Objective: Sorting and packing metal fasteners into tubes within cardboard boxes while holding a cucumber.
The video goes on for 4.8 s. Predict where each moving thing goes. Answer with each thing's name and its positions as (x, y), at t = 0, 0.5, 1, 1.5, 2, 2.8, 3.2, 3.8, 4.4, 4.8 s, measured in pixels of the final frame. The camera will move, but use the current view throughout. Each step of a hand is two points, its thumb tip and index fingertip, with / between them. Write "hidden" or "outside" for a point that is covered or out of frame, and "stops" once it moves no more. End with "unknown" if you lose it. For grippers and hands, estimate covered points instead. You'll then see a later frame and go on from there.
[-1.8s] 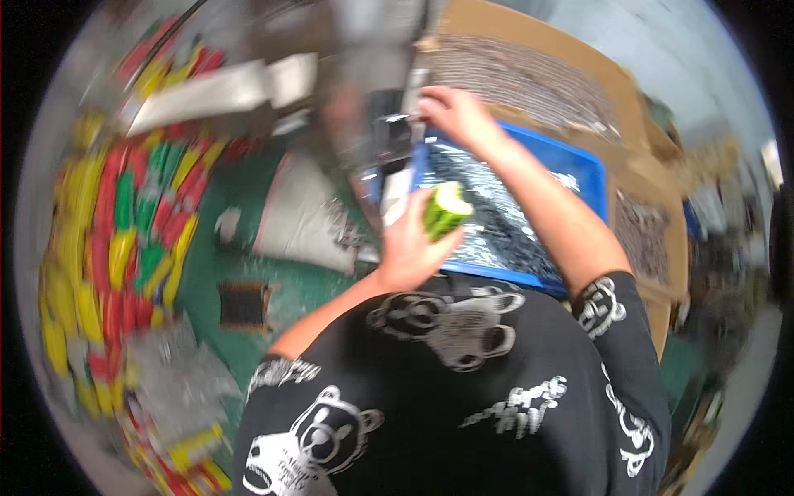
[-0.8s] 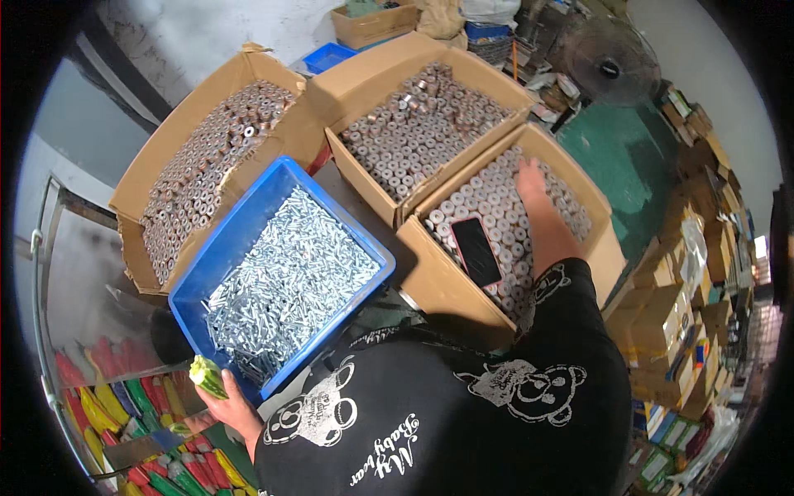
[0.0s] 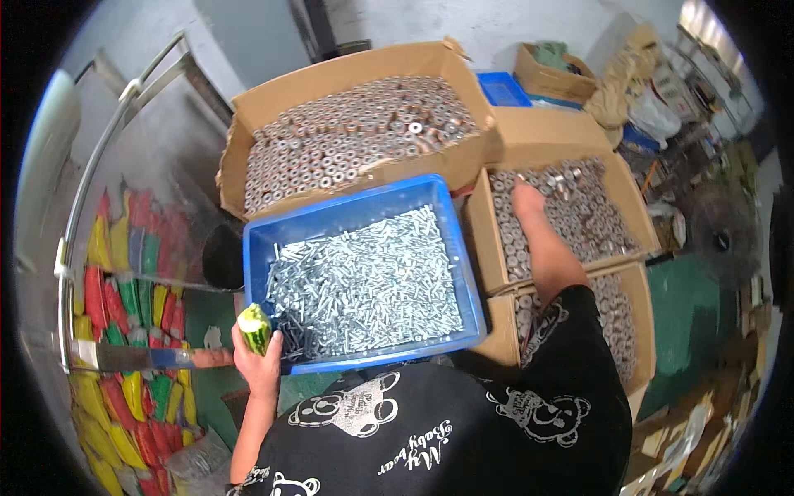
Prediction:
partly eaten green cucumber: (256, 329) (270, 328) (278, 334) (269, 327) (257, 324) (258, 327) (267, 333) (267, 330) (274, 343) (244, 354)
small bunch of silver screws: hidden hidden hidden hidden hidden (354, 254) (366, 258) (357, 276) (263, 250) hidden
left hand: (277, 333)/(248, 317) (292, 336)/(260, 314) (298, 343)/(264, 316) (292, 335)/(251, 313) (280, 328)/(243, 312) (280, 332)/(245, 313) (288, 342)/(254, 316) (288, 340)/(257, 313) (297, 363)/(259, 320) (224, 368)/(252, 343)
right hand: (518, 189)/(521, 187) (424, 109)/(431, 103) (379, 124)/(393, 117) (302, 247)/(298, 232) (381, 270)/(383, 266) (350, 264)/(353, 265) (362, 265)/(371, 259) (356, 282)/(365, 281) (264, 266)/(271, 256) (312, 251)/(304, 238)

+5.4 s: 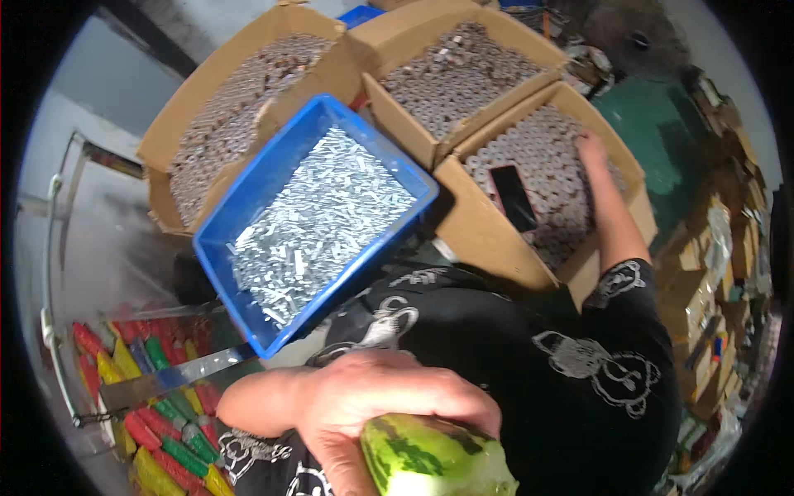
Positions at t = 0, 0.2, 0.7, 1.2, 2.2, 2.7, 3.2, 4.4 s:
partly eaten green cucumber: (437, 461) (471, 448) (276, 260) (228, 317) (251, 305) (253, 304) (251, 296) (228, 310)
left hand: outside/(498, 410) outside/(552, 358) (206, 285)/(280, 237) (231, 319)/(213, 313) (264, 302)/(241, 302) (267, 301)/(239, 297) (265, 294)/(241, 292) (238, 301)/(222, 305)
right hand: (575, 136)/(575, 133) (572, 137)/(575, 129) (583, 150)/(587, 142) (405, 73)/(402, 74) (223, 98)/(225, 100) (215, 143)/(209, 142) (182, 271)/(179, 263) (325, 200)/(322, 199)

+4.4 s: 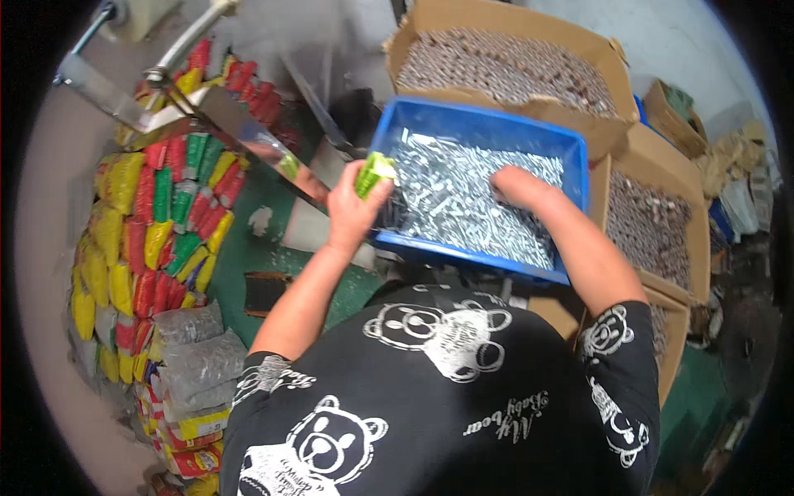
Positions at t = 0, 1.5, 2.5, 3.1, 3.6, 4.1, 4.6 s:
partly eaten green cucumber: (373, 175) (387, 190) (353, 173) (358, 184) (380, 197) (390, 195) (393, 198)
left hand: (391, 181)/(371, 166) (401, 199)/(386, 177) (354, 176)/(345, 160) (360, 191)/(350, 175) (396, 203)/(373, 183) (405, 206)/(383, 182) (408, 211)/(387, 179)
right hand: (501, 195)/(499, 191) (381, 110)/(389, 101) (641, 370)/(650, 365) (659, 229)/(659, 233) (650, 200)/(645, 204) (467, 49)/(468, 52) (494, 62)/(498, 63)

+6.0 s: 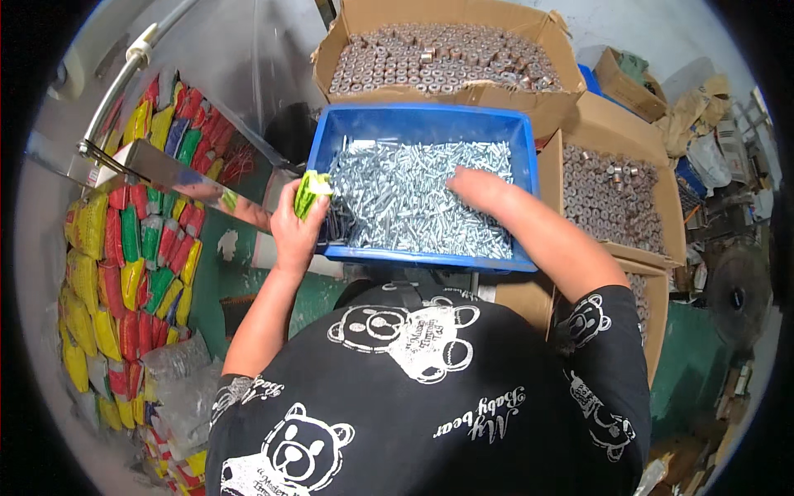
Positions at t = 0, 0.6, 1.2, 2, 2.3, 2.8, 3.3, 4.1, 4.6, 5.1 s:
partly eaten green cucumber: (311, 193) (314, 197) (324, 198) (318, 203) (318, 206) (326, 200) (292, 184) (294, 198) (316, 205) (325, 205)
small bunch of silver screws: hidden (450, 151) (429, 158) (404, 168) (399, 157) hidden hidden hidden hidden hidden
handful of cylindrical metal nuts: hidden hidden hidden hidden hidden hidden hidden (652, 276) (576, 169) (432, 56)
left hand: (326, 197)/(308, 184) (329, 200)/(310, 186) (337, 206)/(318, 187) (333, 209)/(315, 189) (333, 213)/(315, 192) (331, 207)/(317, 188) (292, 187)/(278, 173) (297, 200)/(284, 186) (330, 209)/(309, 192) (343, 211)/(319, 190)
right hand: (463, 196)/(457, 189) (445, 150)/(443, 152) (407, 160)/(412, 158) (412, 179)/(416, 176) (392, 167)/(397, 170) (418, 140)/(412, 130) (632, 321)/(637, 317) (657, 260)/(652, 254) (622, 192)/(624, 192) (450, 53)/(449, 47)

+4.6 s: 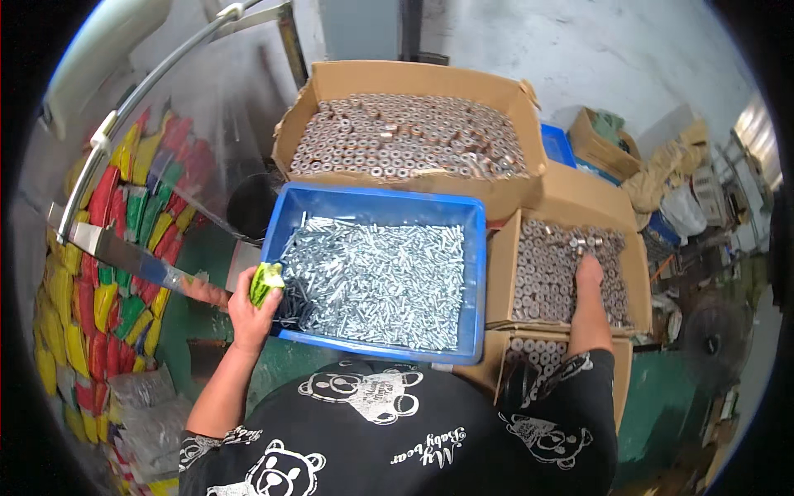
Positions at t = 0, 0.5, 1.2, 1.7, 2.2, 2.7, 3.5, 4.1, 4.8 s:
partly eaten green cucumber: (266, 284) (273, 286) (277, 285) (224, 463) outside outside (265, 297) (285, 279) hidden
handful of cylindrical metal nuts: (527, 251) (389, 132) (273, 180) hidden hidden hidden hidden hidden hidden
left hand: (278, 290)/(260, 270) (289, 294)/(269, 270) (287, 297)/(274, 265) outside/(237, 390) outside outside (264, 314)/(273, 286) (287, 290)/(283, 270) (267, 269)/(258, 248)
right hand: (583, 259)/(586, 258) (407, 130)/(407, 123) (270, 189)/(274, 179) (420, 299)/(402, 273) (417, 283)/(404, 271) (412, 251)/(414, 248) (337, 229)/(341, 230) (304, 200)/(301, 189) (592, 416)/(591, 415)

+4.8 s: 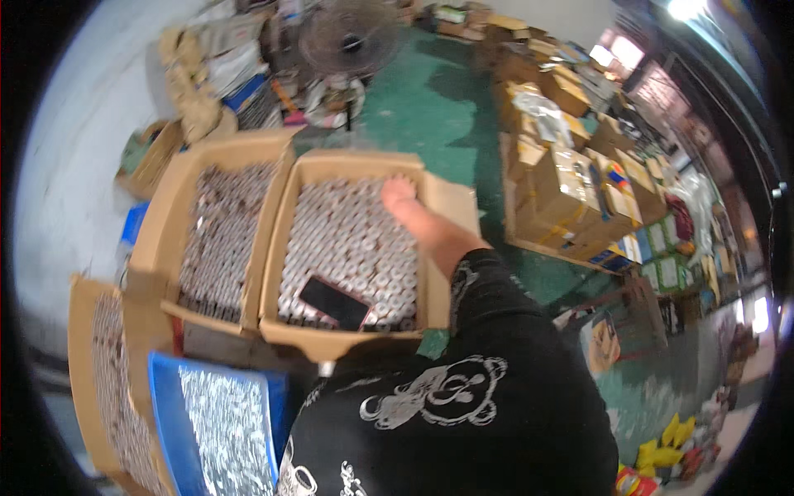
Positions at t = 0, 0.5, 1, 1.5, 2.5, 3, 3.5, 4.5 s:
left hand: outside (220, 453)/(202, 450) (209, 420)/(195, 414) (212, 412)/(201, 405) outside outside outside outside
right hand: (388, 185)/(390, 185) (393, 188)/(398, 183) (382, 193)/(397, 182) (375, 197)/(383, 181) (254, 189)/(250, 188) (251, 196)/(255, 191) (108, 395)/(106, 390) (214, 434)/(204, 434)

